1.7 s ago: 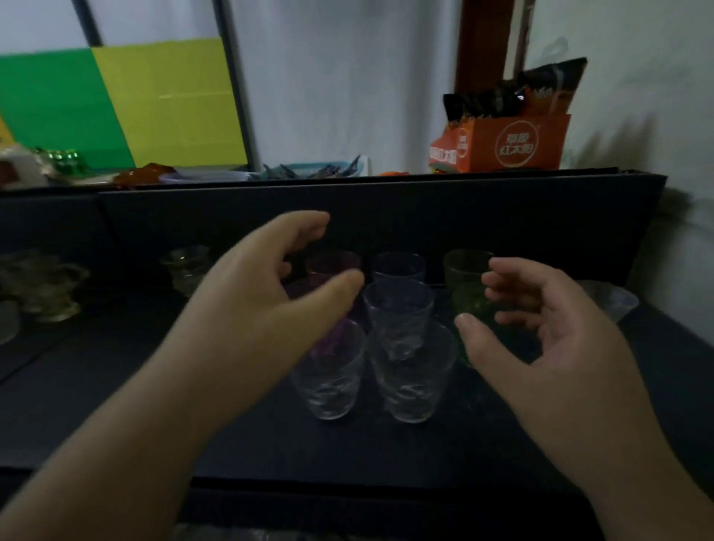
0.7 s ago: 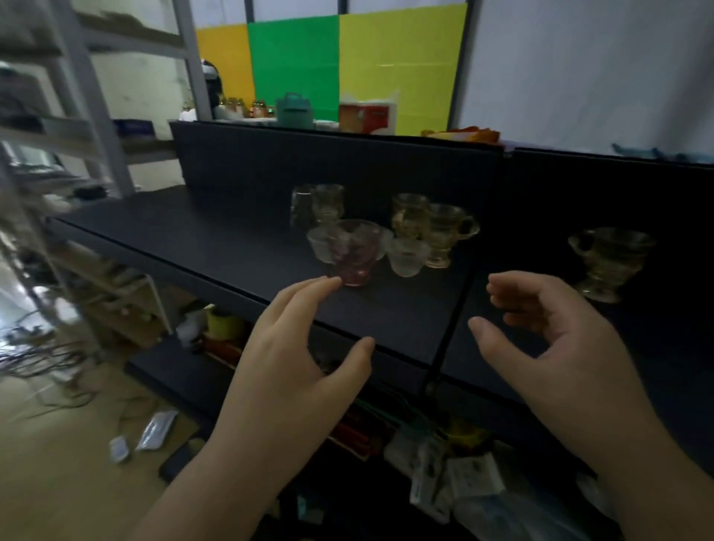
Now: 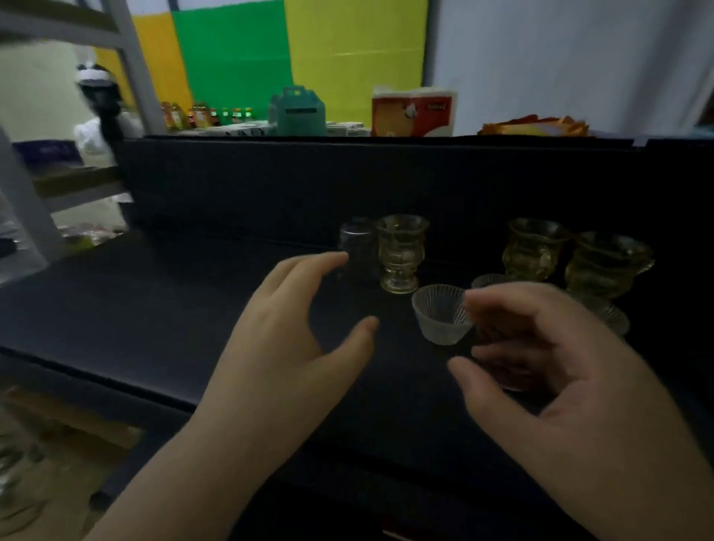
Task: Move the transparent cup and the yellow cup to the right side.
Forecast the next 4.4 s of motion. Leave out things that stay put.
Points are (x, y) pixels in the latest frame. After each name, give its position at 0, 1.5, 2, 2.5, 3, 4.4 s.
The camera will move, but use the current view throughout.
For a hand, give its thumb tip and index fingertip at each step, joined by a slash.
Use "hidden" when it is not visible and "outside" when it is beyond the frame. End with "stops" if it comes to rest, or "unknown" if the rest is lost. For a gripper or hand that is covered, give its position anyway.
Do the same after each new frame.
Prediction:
clear glass tumbler: (358, 248) (294, 213) (263, 237) (233, 259) (277, 265) outside
yellow footed glass cup with handle: (402, 253) (402, 253) (397, 251) (370, 237) (473, 216) outside
left hand: (378, 323)/(353, 247) (280, 199)/(300, 213) (272, 245)/(296, 235) (247, 292)/(252, 241) (297, 315)/(297, 217) outside
right hand: (460, 377)/(457, 301) (365, 233)/(420, 188) (367, 242)/(412, 230) (345, 229)/(382, 209) (437, 177)/(467, 154) outside

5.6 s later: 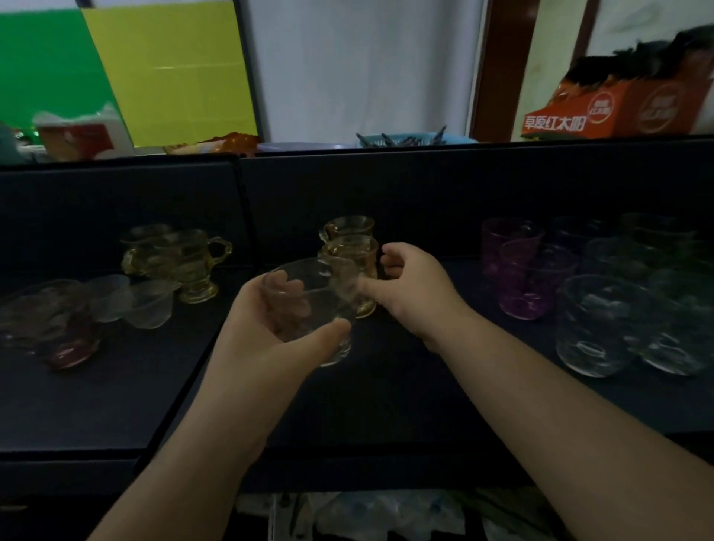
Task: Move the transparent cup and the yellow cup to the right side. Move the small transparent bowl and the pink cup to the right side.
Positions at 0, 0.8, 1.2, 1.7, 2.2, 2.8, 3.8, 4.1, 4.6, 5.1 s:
clear glass tumbler: (315, 309) outside outside outside outside stops
left hand: (350, 332)/(298, 267) outside outside outside outside outside outside outside outside (12, 339)/(28, 266)
right hand: (349, 279)/(363, 251) outside outside outside outside outside outside/(56, 480) outside outside outside/(14, 292)

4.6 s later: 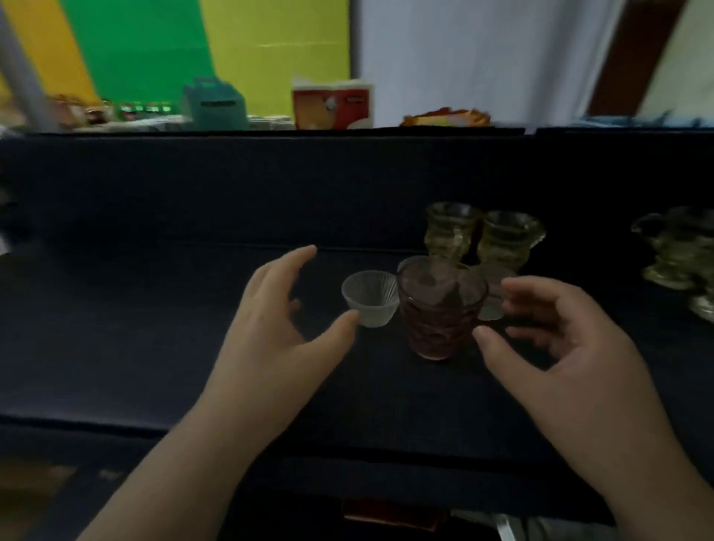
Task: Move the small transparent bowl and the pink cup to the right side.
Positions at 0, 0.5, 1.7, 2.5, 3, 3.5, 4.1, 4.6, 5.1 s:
small ribbed clear bowl: (371, 298) (375, 293) (421, 347) outside outside outside outside outside outside
pink textured glass cup: (440, 308) (437, 306) (612, 401) hidden hidden hidden outside outside outside
left hand: (361, 319)/(325, 238) (396, 319)/(366, 239) (453, 411)/(424, 319) outside outside unknown
right hand: (474, 343)/(498, 292) (407, 330)/(461, 269) (561, 445)/(631, 365) unknown

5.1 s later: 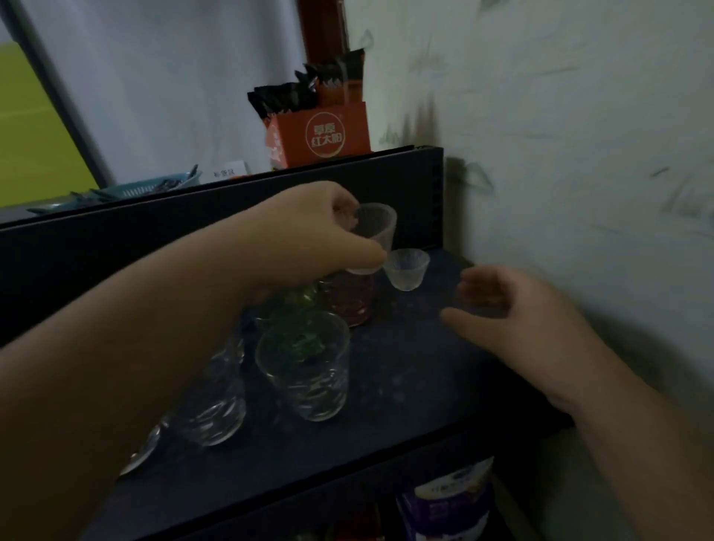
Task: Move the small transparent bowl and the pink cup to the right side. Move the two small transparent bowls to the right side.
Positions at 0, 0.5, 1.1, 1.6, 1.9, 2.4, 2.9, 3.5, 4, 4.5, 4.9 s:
small ribbed clear bowl: (369, 235) (442, 291) (440, 294) stops
left hand: (386, 255)/(366, 213) (466, 313)/(438, 282) (462, 303)/(427, 268) (290, 313)/(260, 227) outside unknown
right hand: (437, 317)/(453, 275) (573, 394)/(561, 315) (572, 376)/(550, 317) (420, 335)/(435, 283) outside/(83, 365) outside outside outside outside outside outside

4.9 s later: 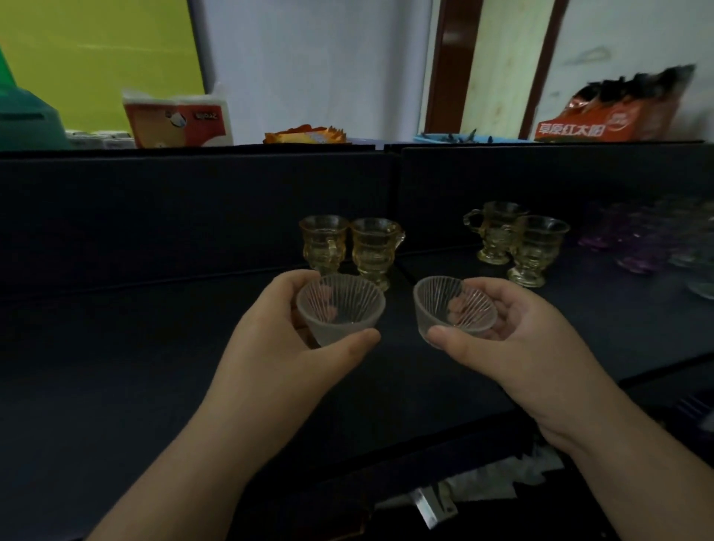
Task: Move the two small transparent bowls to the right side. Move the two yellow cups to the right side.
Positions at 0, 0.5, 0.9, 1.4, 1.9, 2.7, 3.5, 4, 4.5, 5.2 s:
small ribbed clear bowl: (340, 309) (638, 315) outside outside outside outside outside outside hidden hidden
small ribbed clear bowl: (454, 310) outside outside outside outside outside outside outside hidden hidden
left hand: (380, 351)/(331, 265) (713, 369)/(590, 266) outside outside outside outside outside outside outside outside
right hand: (440, 348)/(447, 288) outside outside outside outside outside outside outside outside outside

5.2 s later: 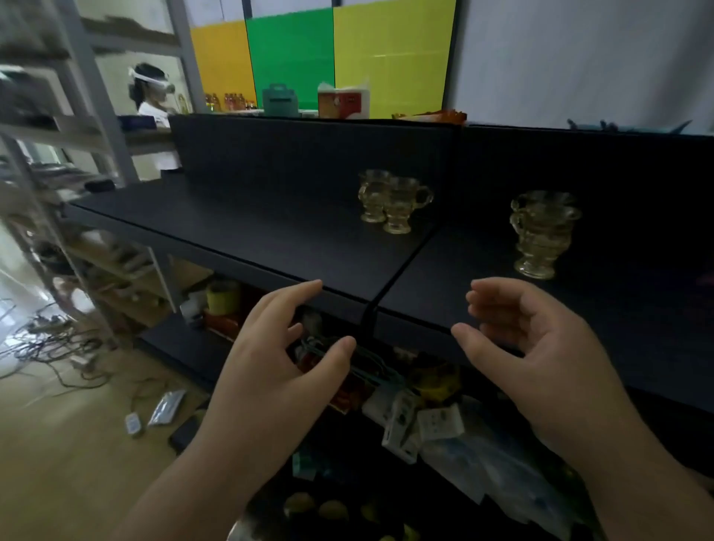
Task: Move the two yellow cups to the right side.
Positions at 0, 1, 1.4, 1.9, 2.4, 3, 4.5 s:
yellow footed glass cup with handle: (375, 195) (375, 195) (370, 186) (364, 193) (400, 193) (516, 255) (636, 208)
yellow footed glass cup with handle: (402, 205) (402, 205) (398, 202) (395, 198) (447, 209) (627, 271) (628, 253)
left hand: (356, 348)/(331, 278) (365, 189)/(356, 158) (375, 199)/(369, 179) (364, 196)/(364, 177) (401, 201)/(400, 172) (536, 265)/(530, 228) (638, 213)/(657, 190)
right hand: (462, 336)/(467, 287) (381, 196)/(403, 179) (377, 197)/(411, 191) (371, 191)/(400, 184) (417, 209)/(441, 194) (592, 268)/(629, 247) (600, 245)/(636, 233)

